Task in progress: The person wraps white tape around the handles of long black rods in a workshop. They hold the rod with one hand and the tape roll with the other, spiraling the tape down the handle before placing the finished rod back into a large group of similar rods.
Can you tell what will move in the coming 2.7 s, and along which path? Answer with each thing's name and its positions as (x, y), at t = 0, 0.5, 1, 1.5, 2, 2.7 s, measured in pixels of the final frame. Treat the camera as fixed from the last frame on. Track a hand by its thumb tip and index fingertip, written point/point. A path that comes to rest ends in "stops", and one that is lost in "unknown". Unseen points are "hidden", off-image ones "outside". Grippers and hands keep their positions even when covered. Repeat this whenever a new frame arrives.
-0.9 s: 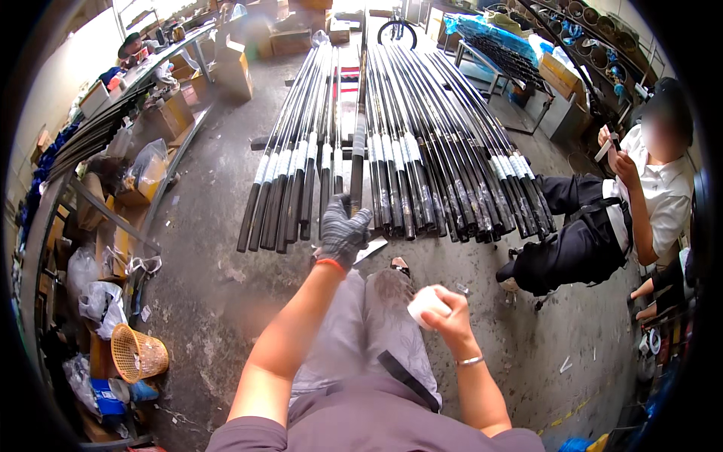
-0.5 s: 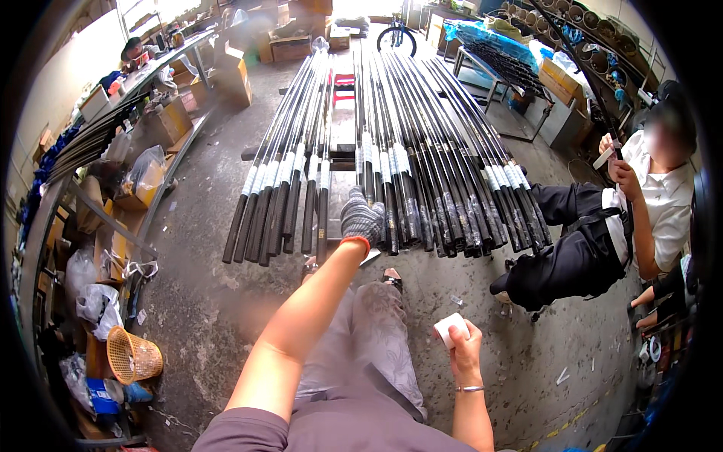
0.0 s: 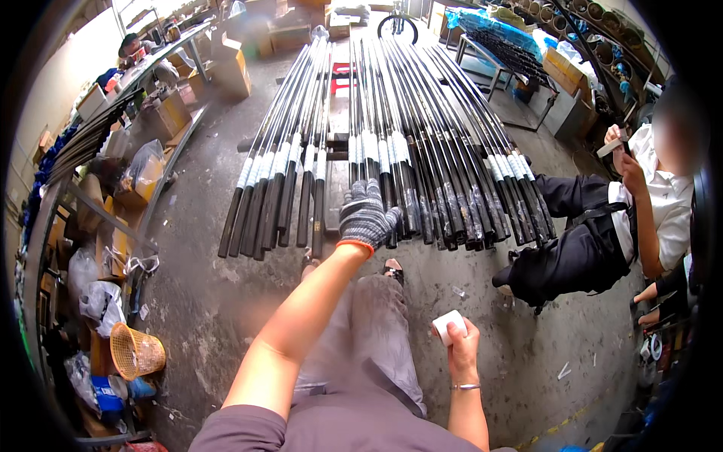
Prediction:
long black rod with white band: (321, 163) (321, 163) (323, 179) (318, 221) (298, 225) (305, 220)
white tape roll: (448, 327) (439, 327) (424, 323) (364, 317) (343, 326) (335, 309)
left hand: (395, 209)/(366, 179) (338, 260)/(349, 271) (334, 266)/(342, 267) (330, 324)/(310, 295) (326, 312)/(333, 306) (315, 297)/(318, 303)
right hand: (451, 324)/(446, 322) (442, 322)/(436, 321) (423, 320)/(420, 316) (376, 333)/(363, 307) (347, 362)/(355, 331) (336, 318)/(335, 302)

